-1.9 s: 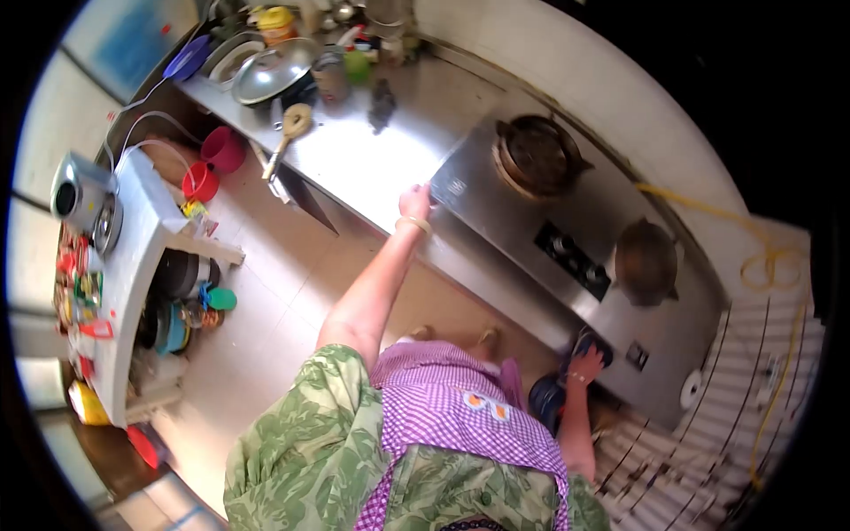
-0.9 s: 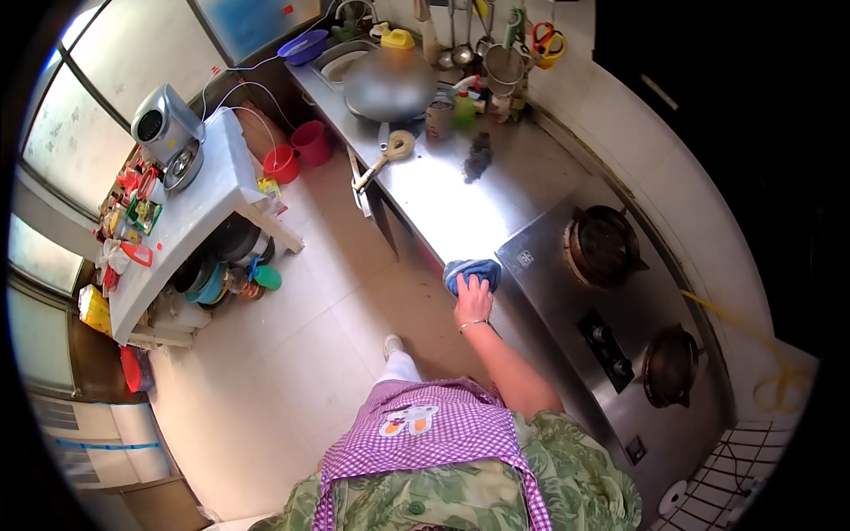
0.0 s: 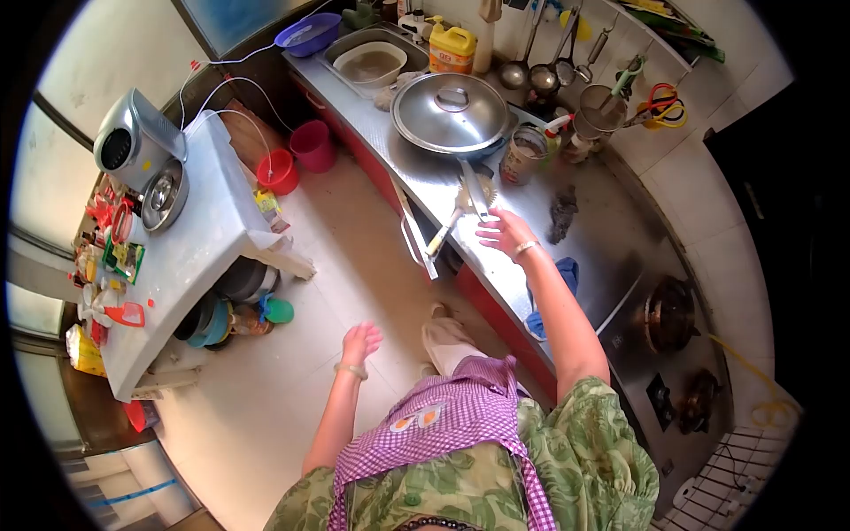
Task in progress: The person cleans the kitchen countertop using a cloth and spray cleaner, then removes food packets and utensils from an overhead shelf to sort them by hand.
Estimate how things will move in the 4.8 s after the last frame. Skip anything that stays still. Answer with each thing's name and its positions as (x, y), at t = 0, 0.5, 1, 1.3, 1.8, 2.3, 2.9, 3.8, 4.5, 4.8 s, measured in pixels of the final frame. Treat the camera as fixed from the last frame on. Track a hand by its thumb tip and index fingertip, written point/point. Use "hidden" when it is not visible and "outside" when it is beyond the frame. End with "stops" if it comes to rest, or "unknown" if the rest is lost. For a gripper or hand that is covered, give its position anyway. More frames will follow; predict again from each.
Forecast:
wok with steel lid: (449, 113) (452, 112) (444, 119) (443, 118) (590, 177) (727, 390) (734, 422) (721, 395) stops
labelled tin can: (523, 153) (523, 153) (523, 153) (523, 153) (523, 153) (523, 153) (523, 153) (523, 153) (521, 163) (560, 172)
left hand: (365, 323)/(372, 324) (472, 160)/(479, 171) (464, 165)/(455, 173) (460, 176)/(450, 183) (585, 272)/(570, 278) (688, 441)/(683, 438) (700, 455)/(696, 451) (646, 382)/(639, 382) (317, 306)/(319, 311) (323, 318)/(327, 323)
right hand: (496, 208)/(486, 214) (467, 190)/(467, 191) (443, 210)/(446, 204) (437, 221)/(441, 217) (539, 331)/(544, 322) (657, 461)/(659, 459) (685, 462)/(683, 464) (643, 412)/(641, 405) (525, 164)/(528, 168) (586, 191)/(582, 192)

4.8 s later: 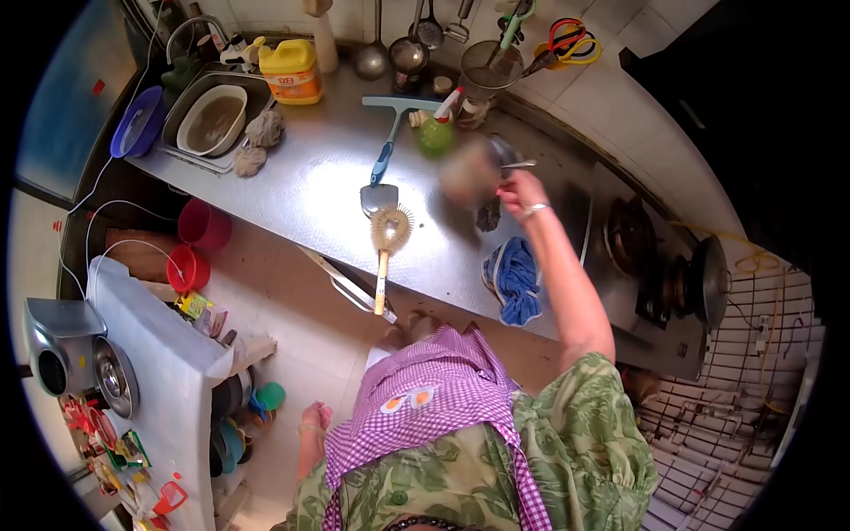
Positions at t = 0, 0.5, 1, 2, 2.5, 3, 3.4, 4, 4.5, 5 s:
blue cloth: (513, 280) (513, 280) (513, 280) (513, 280) (513, 280) (513, 280) (516, 268) (300, 291) (243, 317) (179, 298)
labelled tin can: (475, 170) (570, 181) stops
dark scouring rag: (487, 214) (487, 214) (479, 185) (448, 162) stops
wooden pot brush: (388, 239) (388, 239) (388, 239) (416, 215) (358, 229) (547, 227) (538, 254) stops
steel spatula: (379, 199) (379, 199) (379, 199) (355, 212) (355, 203) (381, 225) (408, 248) (466, 297) hidden hidden
left hand: (318, 402)/(324, 403) (319, 402)/(324, 403) (316, 402)/(322, 402) (262, 355)/(267, 358) (255, 345)/(262, 349) (256, 326)/(263, 334) (260, 343)/(266, 353) (287, 279)/(296, 265) (220, 322)/(225, 309) (188, 315)/(187, 303)
right hand: (511, 176)/(506, 178) (580, 179)/(576, 185) (474, 187)/(489, 171) (392, 235)/(403, 235) (372, 248)/(379, 240) (542, 251)/(550, 246) (493, 282)/(512, 264) (317, 288)/(311, 259) (290, 287)/(290, 279) (180, 285)/(184, 276)

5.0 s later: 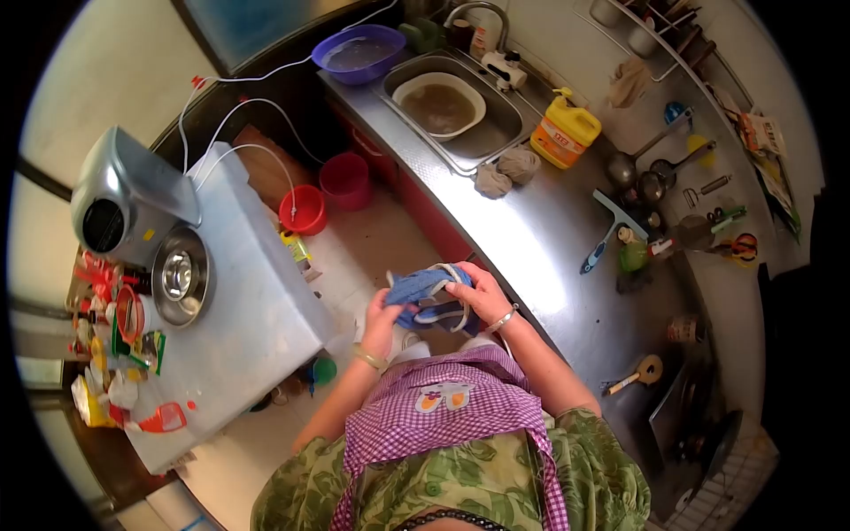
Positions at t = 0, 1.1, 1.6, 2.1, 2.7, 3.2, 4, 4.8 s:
blue cloth: (430, 295) (349, 37) (366, 50) (360, 54) stops
grey-beige dishcloth: (519, 165) (521, 164) (518, 180) (441, 126) (444, 118) (429, 113) (435, 108) (435, 108)
yellow detergent jug: (564, 131) (564, 131) (564, 131) (564, 131) (564, 131) (564, 132) (551, 75) (555, 82)
left hand: (405, 306)/(405, 292) (344, 4)/outside (368, 42)/(355, 28) (443, 84)/(441, 93) (443, 84)/(444, 88) (427, 97)/(420, 90) (426, 138)/(425, 126) (426, 139)/(425, 128)
right hand: (448, 286)/(444, 275) (525, 155)/(547, 156) (522, 164)/(529, 170) (451, 110)/(460, 118) (466, 98)/(458, 105) (584, 127)/(589, 119) (557, 61)/(566, 63) (539, 122)/(543, 122)

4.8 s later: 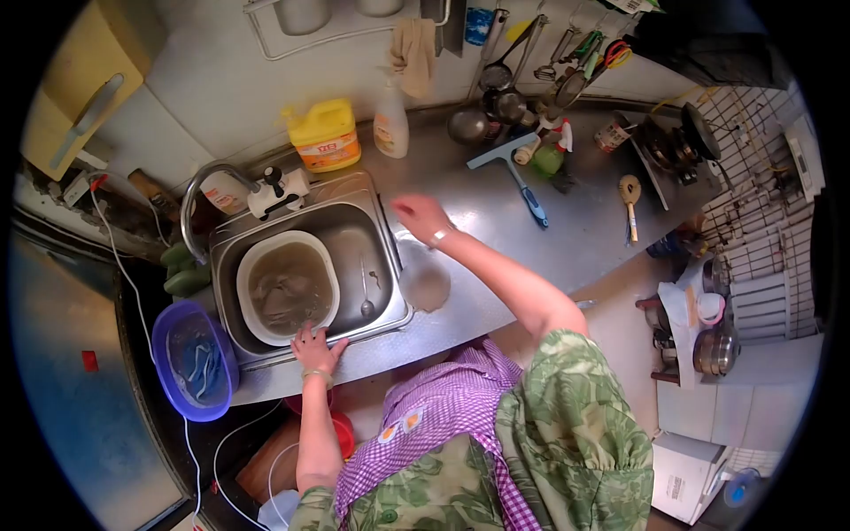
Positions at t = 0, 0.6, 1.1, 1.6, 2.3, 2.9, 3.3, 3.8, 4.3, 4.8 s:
green spray bottle: (550, 157) (556, 154) (575, 150) stops
blue squeegee: (514, 173) (514, 173) (514, 173) (505, 178) (453, 218) stops
dark shaker with white cap: hidden (525, 121) (525, 121) (525, 121) (522, 145) (505, 182) stops
sauce bottle with orange cap: hidden hidden hidden hidden (554, 95) (554, 95) (554, 95) (554, 95) (541, 94) (540, 106)
left hand: (347, 342)/(325, 331) (405, 284)/(389, 289) (401, 280)/(392, 289) (401, 280)/(391, 285) stops
right hand: (398, 211)/(396, 204) (556, 167)/(574, 152) (568, 152)/(581, 146) (509, 205)/(510, 196) (521, 148)/(527, 129) (534, 120)/(556, 114) (534, 148)/(543, 134) (537, 128)/(552, 119) (525, 115)/(535, 107) (524, 128)/(530, 115)

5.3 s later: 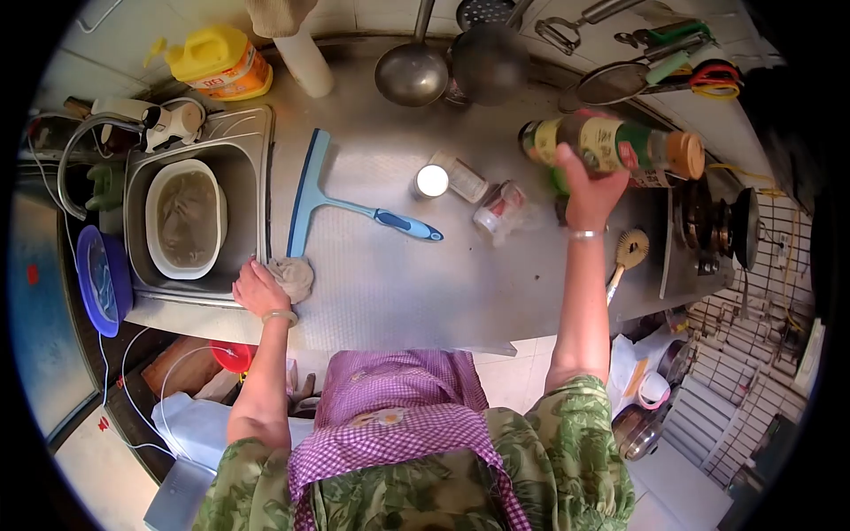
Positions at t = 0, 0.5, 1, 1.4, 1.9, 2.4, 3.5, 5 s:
white spice bottle: (461, 177) (461, 177) (461, 177) (461, 177) (461, 177) (461, 177) (473, 237) (327, 471)
small jar in clear plastic wrap: (501, 212) (492, 217) (487, 220) (497, 230) (401, 270) (377, 297) (380, 285) (322, 527)
sauce bottle with orange cap: (608, 145) (465, 280) (356, 368) (360, 378) (371, 400) (355, 409) (358, 359) outside
left hand: (256, 264)/(253, 258) (322, 311)/(273, 275) (387, 325)/(366, 293) (401, 329)/(380, 294) (398, 352)/(410, 334) (388, 366)/(406, 338) (388, 338)/(376, 316) outside
right hand: (556, 146)/(594, 116) (377, 308)/(386, 262) (506, 220)/(492, 196) (513, 250)/(517, 222) (421, 296)/(419, 257) (410, 324)/(391, 289) (456, 252)/(490, 228) (337, 473)/(312, 459)

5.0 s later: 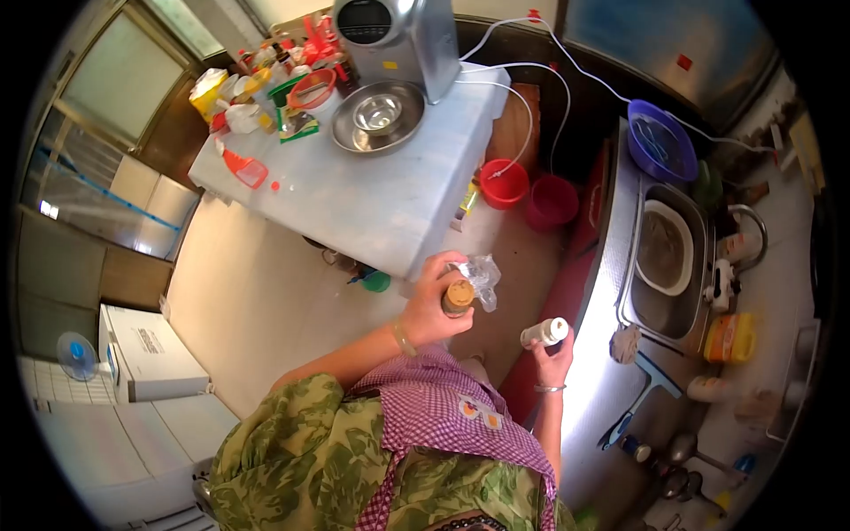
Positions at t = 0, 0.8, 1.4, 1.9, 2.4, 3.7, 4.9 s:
white spice bottle: (545, 333) (277, 275) (204, 262) (197, 200) (206, 165) (251, 124) (251, 124)
small jar in clear plastic wrap: (477, 276) (226, 281) (172, 293) (161, 191) (176, 139) (212, 130) (234, 126)
sauce bottle with orange cap: (457, 297) (223, 306) (173, 313) (159, 209) (175, 154) (202, 136) (216, 123)
left hand: (470, 312)/(463, 289) (228, 304)/(219, 296) (175, 306)/(167, 302) (162, 204)/(157, 200) (177, 151)/(173, 141) (202, 140)/(205, 130) (210, 129)/(208, 122)
right hand: (534, 338)/(554, 322) (278, 290)/(285, 266) (210, 273)/(207, 256) (199, 209)/(201, 195) (207, 171)/(211, 159) (210, 137)/(215, 123) (227, 187)/(232, 184)

